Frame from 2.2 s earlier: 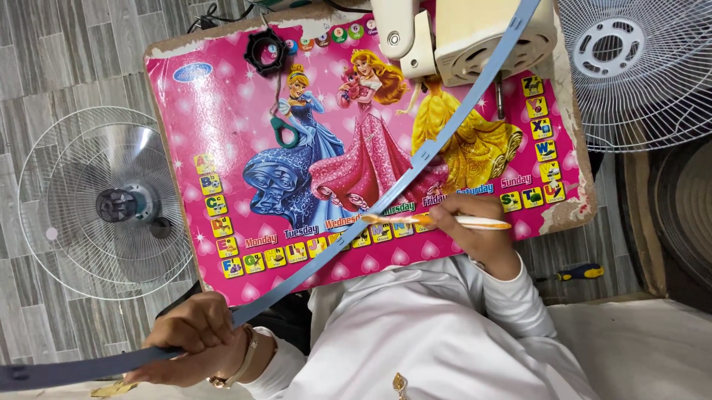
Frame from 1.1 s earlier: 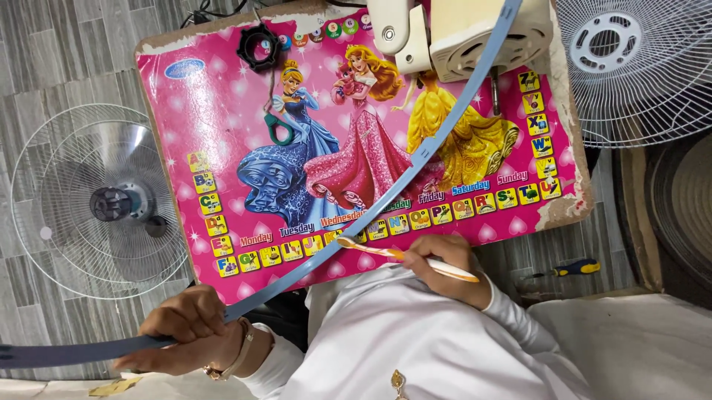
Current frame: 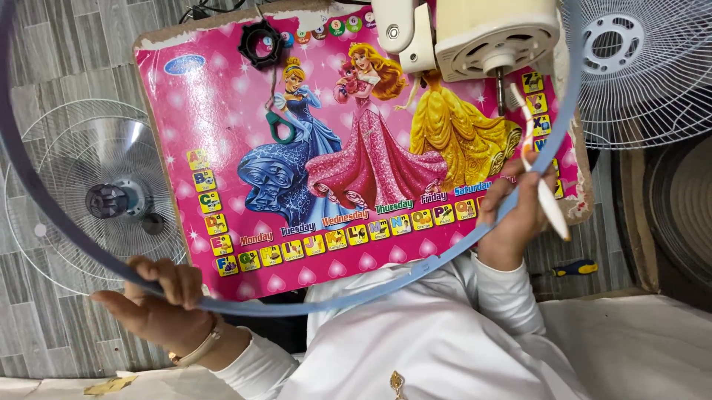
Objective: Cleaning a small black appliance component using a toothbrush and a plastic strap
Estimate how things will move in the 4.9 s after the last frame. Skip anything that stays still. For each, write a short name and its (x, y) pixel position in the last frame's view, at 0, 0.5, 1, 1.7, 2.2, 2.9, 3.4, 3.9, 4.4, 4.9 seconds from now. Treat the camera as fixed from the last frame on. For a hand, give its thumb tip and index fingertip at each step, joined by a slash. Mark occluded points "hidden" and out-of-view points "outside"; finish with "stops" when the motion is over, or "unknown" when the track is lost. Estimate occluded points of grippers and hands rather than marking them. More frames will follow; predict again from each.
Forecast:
blue plastic fan guard ring: (384, 289) (375, 244) (342, 202) (342, 203) (347, 205) (351, 205) (354, 206) (360, 210) (361, 282) (356, 267)
white and orange toothbrush: (534, 167) (532, 161) (391, 241) (403, 220) (393, 234) (392, 243) (394, 248) (571, 181) (524, 178) (510, 170)
left hand: (101, 295)/(153, 278) (141, 302)/(192, 301) (101, 369)/(158, 340) (107, 374)/(169, 344) (115, 374)/(174, 344) (122, 372)/(179, 342) (127, 368)/(183, 339) (101, 371)/(161, 338) (130, 282)/(177, 292) (223, 263)/(264, 274)
right hand: (534, 173)/(527, 160) (546, 191)/(530, 154) (394, 244)/(391, 231) (400, 221)/(409, 225) (388, 237)/(396, 238) (395, 242)/(405, 244) (395, 248)/(399, 253) (581, 208)/(565, 189) (546, 206)/(525, 180) (531, 186)/(508, 172)

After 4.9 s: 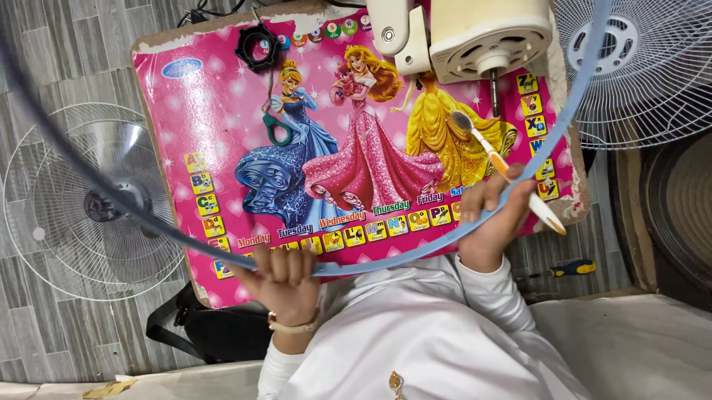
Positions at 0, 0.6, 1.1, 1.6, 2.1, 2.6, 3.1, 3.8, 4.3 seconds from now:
blue plastic fan guard ring: (356, 269) (353, 219) (353, 215) (359, 209) (357, 211) (357, 209) (356, 209) (359, 212) (358, 215)
white and orange toothbrush: (507, 172) (474, 198) (444, 223) (411, 244) (406, 245) (390, 258) (393, 257) (394, 258) (433, 234)
left hand: (224, 266)/(265, 277) (99, 369)/(163, 344) (113, 383)/(178, 353) (125, 381)/(183, 352) (121, 375)/(184, 347) (123, 371)/(182, 342) (124, 370)/(183, 339) (125, 366)/(183, 337) outside/(144, 367)
right hand: (529, 187)/(506, 174) (473, 203)/(475, 189) (435, 217)/(440, 219) (415, 244)/(414, 238) (403, 246)/(405, 244) (387, 255)/(394, 257) (394, 254)/(398, 255) (392, 255)/(398, 256) (433, 233)/(434, 233)

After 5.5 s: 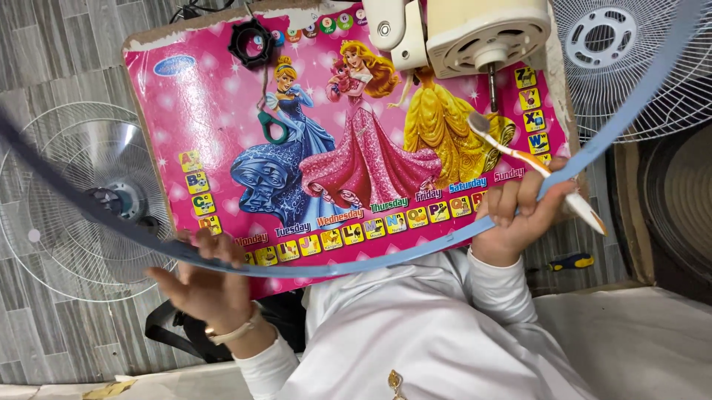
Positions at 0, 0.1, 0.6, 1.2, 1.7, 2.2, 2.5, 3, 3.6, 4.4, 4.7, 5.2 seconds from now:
blue plastic fan guard ring: (362, 266) (362, 263) (345, 216) (338, 205) (336, 208) (340, 206) (345, 220) (384, 297) (419, 294) (437, 250) (416, 235) (409, 202)
white and orange toothbrush: (540, 169) (540, 169) (497, 194) (408, 224) (387, 241) (444, 182) (419, 232) (594, 172) (583, 159) (539, 115) (541, 137) (550, 163)
left hand: (151, 274)/(187, 243) (176, 273)/(216, 254) (112, 352)/(172, 331) (121, 363)/(184, 335) (125, 361)/(188, 331) (125, 363)/(183, 330) (109, 347)/(173, 324) (169, 197)/(207, 206) (402, 215)/(391, 190) (421, 271)/(427, 254) (411, 249)/(425, 234) (394, 214)/(390, 207)
right hand: (566, 186)/(552, 161) (563, 188)/(548, 163) (501, 197)/(495, 180) (405, 226)/(406, 223) (392, 245)/(388, 237) (434, 190)/(433, 185) (420, 237)/(418, 233) (610, 199)/(603, 180) (576, 187)/(583, 160) (523, 144)/(535, 127) (563, 167)/(541, 130) (582, 176)/(567, 162)

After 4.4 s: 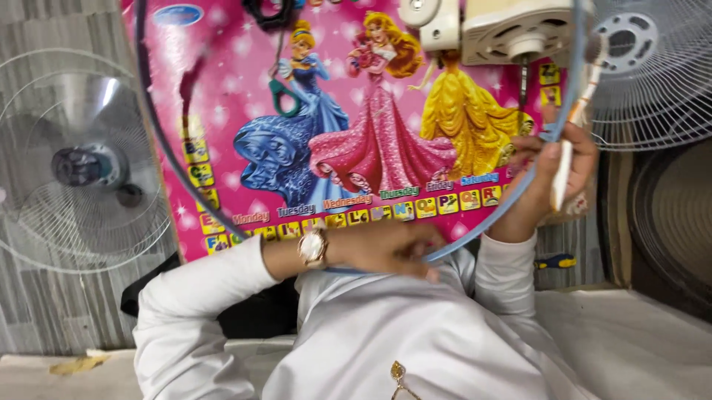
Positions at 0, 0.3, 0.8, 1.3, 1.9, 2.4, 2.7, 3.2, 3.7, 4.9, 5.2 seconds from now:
blue plastic fan guard ring: (451, 249) (428, 231) (420, 196) (418, 202) (417, 200) stops
white and orange toothbrush: (575, 120) (565, 143) (565, 169) (610, 180) (492, 194) (503, 182) (497, 173) (494, 178) (532, 167) (548, 159) (484, 176)
left hand: (432, 269)/(436, 251) (424, 246)/(437, 231) (404, 207)/(399, 200) (413, 211)/(397, 205) (413, 208)/(410, 199) (406, 207)/(406, 200) stops
right hand: (555, 149)/(566, 132) (585, 176)/(564, 136) (596, 185)/(581, 170) (625, 170)/(614, 170) (506, 181)/(493, 186) (504, 161)/(501, 176) (498, 154)/(500, 163) (493, 156)/(500, 170) (533, 146)/(540, 154) (546, 144)/(568, 143) (483, 164)/(508, 160)

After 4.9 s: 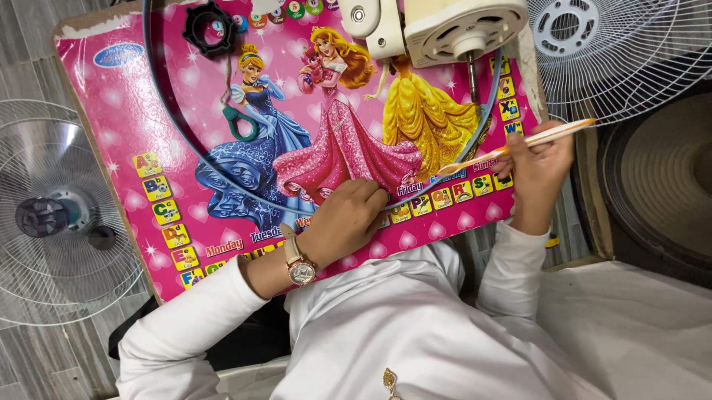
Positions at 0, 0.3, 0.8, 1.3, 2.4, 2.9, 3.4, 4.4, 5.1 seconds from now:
blue plastic fan guard ring: (392, 207) (391, 202) (392, 203) (393, 207) (384, 161) (313, 282) (318, 255) (343, 240) (348, 249)
white and orange toothbrush: (514, 148) (455, 173) (455, 176) (483, 168) (531, 168) (573, 193) (433, 207) (427, 209) (430, 220)
left hand: (384, 215)/(379, 206) (384, 216)/(379, 207) (384, 216)/(381, 207) (385, 217)/(380, 208) (361, 166)/(363, 167) (294, 284)/(290, 288) (305, 256)/(297, 265) (337, 246)/(331, 252) (338, 251)/(329, 259)
right hand: (509, 134)/(531, 131) (451, 161)/(476, 154) (449, 165)/(475, 155) (479, 151)/(482, 161) (535, 153)/(539, 161) (591, 175)/(585, 183) (436, 198)/(448, 193) (423, 202)/(436, 201) (422, 211)/(441, 210)

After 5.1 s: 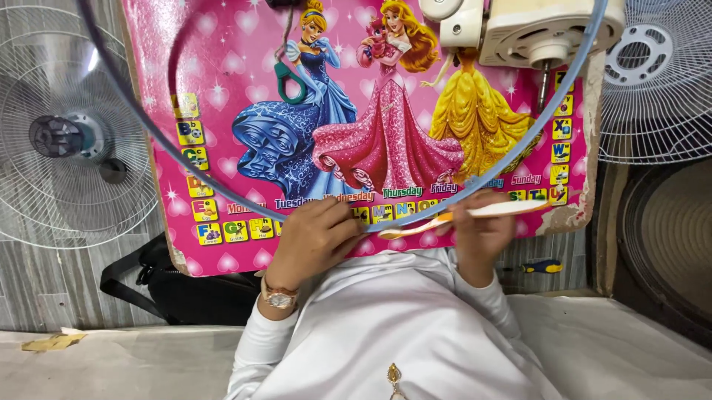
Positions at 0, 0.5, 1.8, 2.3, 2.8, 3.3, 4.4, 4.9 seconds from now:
blue plastic fan guard ring: (373, 228) (372, 223) (380, 240) (386, 242) (386, 239) (385, 240) (411, 234) (410, 232)
white and orange toothbrush: (462, 216) (452, 219) (468, 217) (537, 216) (497, 211) (492, 213) (488, 223) (516, 216)
left hand: (362, 228)/(351, 233) (360, 228)/(357, 231) (369, 237)/(355, 246) (373, 237)/(362, 242) (373, 234)/(358, 243) (373, 234)/(357, 244) (412, 237)/(395, 232) (409, 234)/(393, 234)
right hand: (456, 205)/(474, 207) (457, 213)/(470, 212) (461, 204)/(478, 212) (524, 202)/(553, 211) (487, 202)/(517, 206) (485, 202)/(521, 200) (491, 214)/(512, 214) (513, 209)/(527, 209)

